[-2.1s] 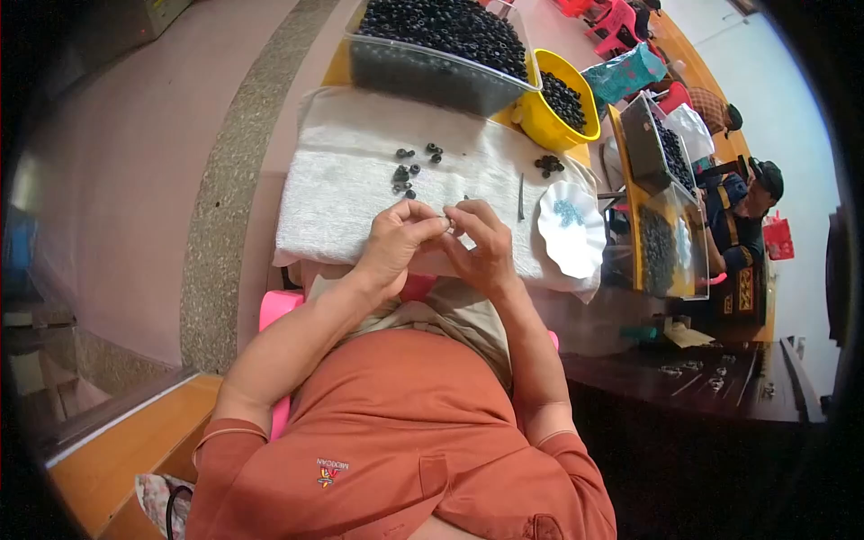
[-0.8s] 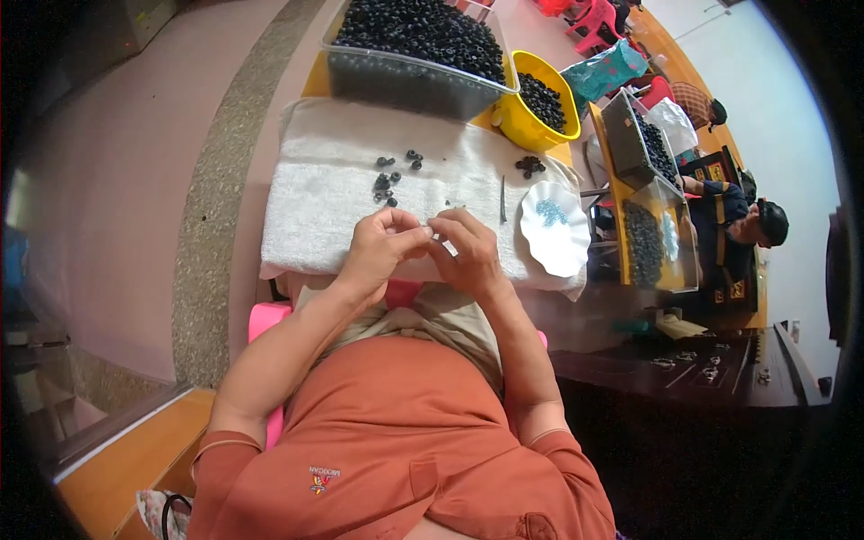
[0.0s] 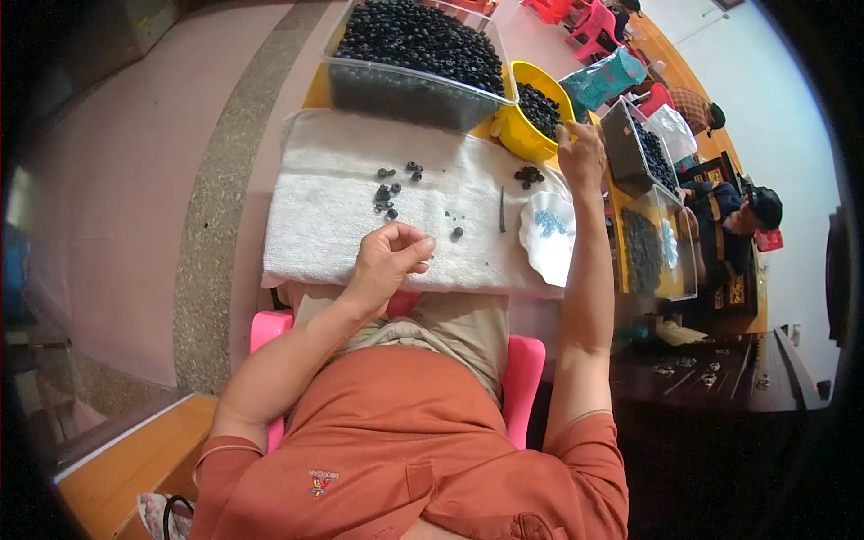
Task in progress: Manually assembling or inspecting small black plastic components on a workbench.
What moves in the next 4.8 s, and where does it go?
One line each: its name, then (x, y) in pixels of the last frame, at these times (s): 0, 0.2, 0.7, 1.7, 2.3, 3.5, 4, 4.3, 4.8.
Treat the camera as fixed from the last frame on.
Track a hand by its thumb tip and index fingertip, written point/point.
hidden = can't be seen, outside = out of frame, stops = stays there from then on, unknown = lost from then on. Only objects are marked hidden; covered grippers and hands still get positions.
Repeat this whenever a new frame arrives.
black plastic cap: (396, 189) (396, 189) (393, 188) (429, 234) (437, 242) (441, 252) stops
right hand: (565, 125)/(576, 116) (512, 154)/(511, 148) (407, 196)/(400, 181) (433, 243)/(431, 230) (433, 253)/(432, 238) (541, 232)/(545, 225) (545, 229)/(550, 223) (547, 233)/(548, 229) (546, 243)/(542, 238)

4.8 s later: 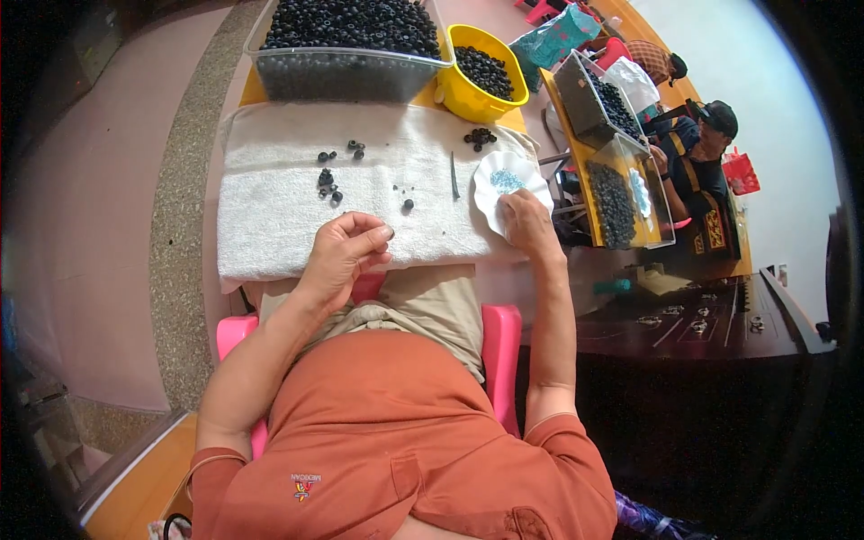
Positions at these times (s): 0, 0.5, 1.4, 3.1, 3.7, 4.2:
black plastic cap: (391, 232) (395, 237) (407, 249) hidden hidden hidden
small black plastic insert: (332, 155) (332, 155) (332, 155) (358, 171) (379, 165) (385, 163)
tiny blue plastic piece: (502, 197) (493, 200) (408, 246) hidden hidden hidden
left hand: (384, 229)/(382, 229) (388, 233)/(386, 231) (403, 250)/(399, 240) (394, 228)/(390, 222) stops
right hand: (509, 207)/(504, 202) (494, 205)/(491, 202) (416, 257)/(409, 251) (369, 170)/(363, 159) (393, 171)/(381, 160) (395, 166)/(389, 160)

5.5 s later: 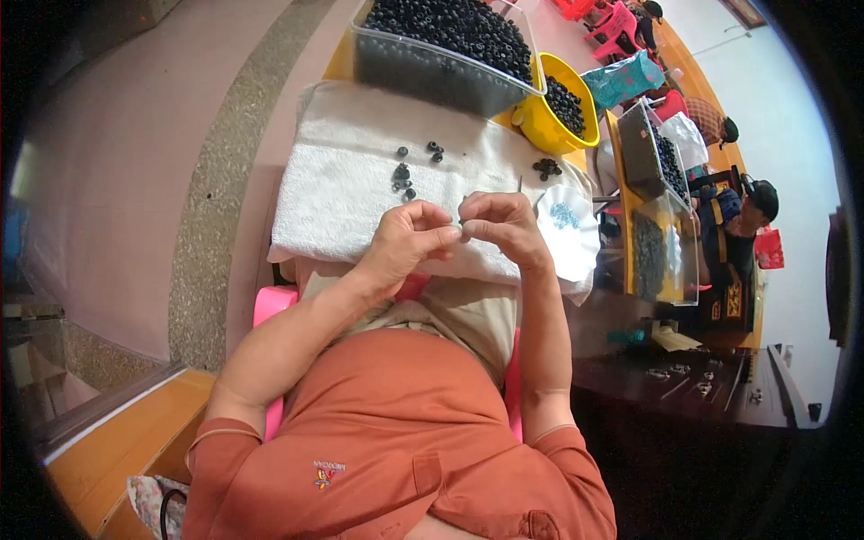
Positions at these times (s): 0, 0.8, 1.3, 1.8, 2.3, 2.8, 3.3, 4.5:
black plastic cap: (458, 228) (463, 247) (461, 246) (456, 240) (457, 239) (457, 244) (459, 235) (535, 195)
left hand: (453, 229)/(449, 223) (459, 246)/(458, 232) (455, 247)/(452, 236) (451, 240)/(446, 232) (450, 239)/(443, 235) (452, 245)/(444, 242) (451, 237)/(446, 234) (446, 228)/(449, 231)
right hand: (469, 226)/(466, 217) (470, 255)/(464, 247) (467, 256)/(460, 240) (458, 256)/(454, 233) (455, 254)/(460, 228) (456, 257)/(458, 235) (453, 249)/(461, 226) (527, 201)/(541, 186)

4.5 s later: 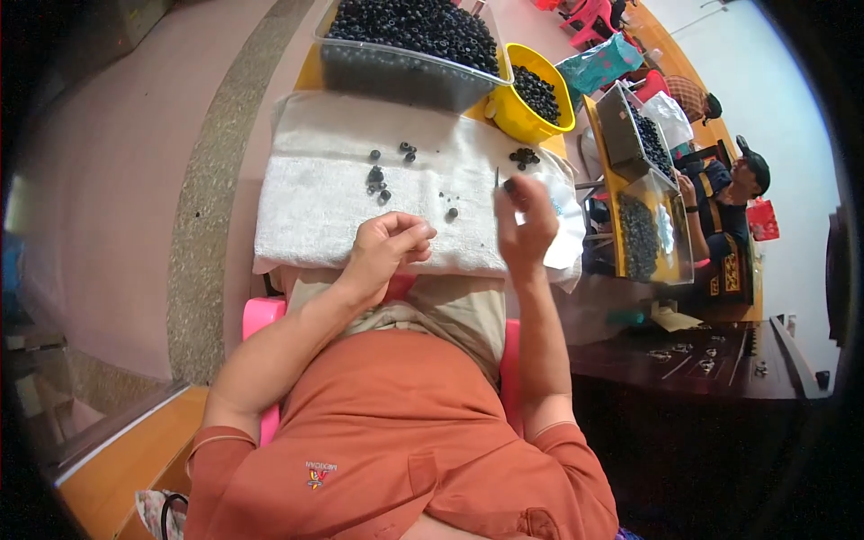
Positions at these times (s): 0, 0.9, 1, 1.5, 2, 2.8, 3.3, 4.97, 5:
black plastic cap: (409, 157) (409, 157) (410, 156) (417, 162) (424, 167) (418, 176) stops
black plastic cap: (404, 147) (404, 147) (404, 147) (404, 147) (404, 147) (410, 148) (419, 216) (442, 249) (443, 249)
left hand: (425, 226)/(428, 228) (430, 233)/(429, 233) (431, 234)/(430, 233) (430, 230)/(429, 229) (428, 231)/(427, 229) (427, 226)/(426, 225) (418, 218)/(417, 209) (432, 246)/(429, 235) (432, 247)/(429, 236)
right hand: (503, 192)/(515, 175) (423, 163)/(423, 151) (417, 165)/(417, 153) (432, 176)/(429, 167) (430, 172)/(430, 164) (416, 157)/(413, 146) (424, 229)/(424, 207) (451, 255)/(438, 242) (451, 255)/(439, 243)

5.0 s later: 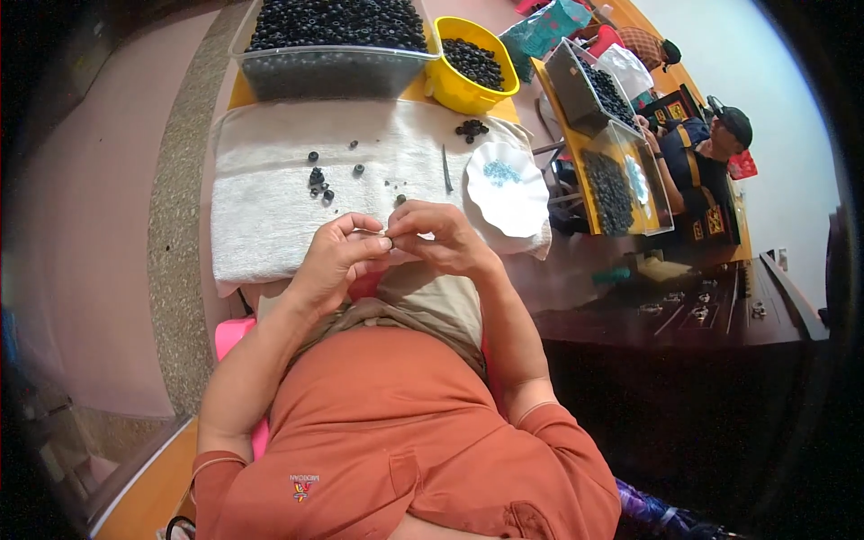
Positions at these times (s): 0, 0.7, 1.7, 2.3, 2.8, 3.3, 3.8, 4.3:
black plastic cap: (389, 240) (389, 233) (391, 234) (397, 238) (400, 240) (394, 235) (401, 243) (380, 217)
tiny blue plastic piece: hidden hidden (489, 179) (421, 227) (401, 237) hidden hidden hidden
left hand: (381, 239)/(378, 228) (381, 233)/(378, 225) (383, 234)/(379, 227) (387, 238)/(387, 233) (389, 240)/(391, 237) (384, 234)/(385, 231) (393, 246)/(393, 242) (372, 220)/(375, 216)
right hand: (403, 244)/(389, 234) (437, 223)/(433, 209) (499, 188)/(491, 181) (428, 231)/(426, 224) (406, 249)/(404, 240) (400, 240)/(397, 231) (408, 251)/(405, 245) (392, 224)/(385, 207)

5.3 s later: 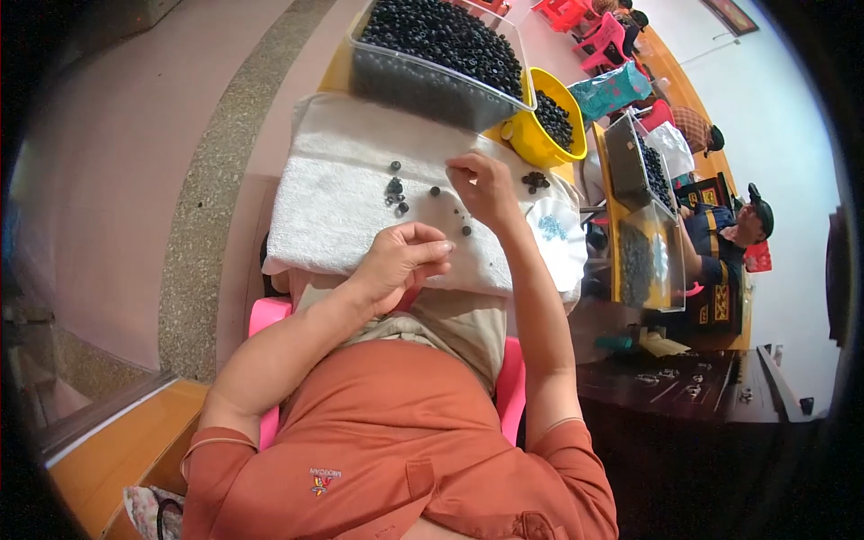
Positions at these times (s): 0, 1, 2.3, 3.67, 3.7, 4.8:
small black plastic insert: (448, 166) (473, 208) (454, 245) hidden hidden hidden
right hand: (454, 172)/(452, 166) (476, 211)/(478, 202) (456, 255)/(459, 248) (439, 252)/(450, 235) stops

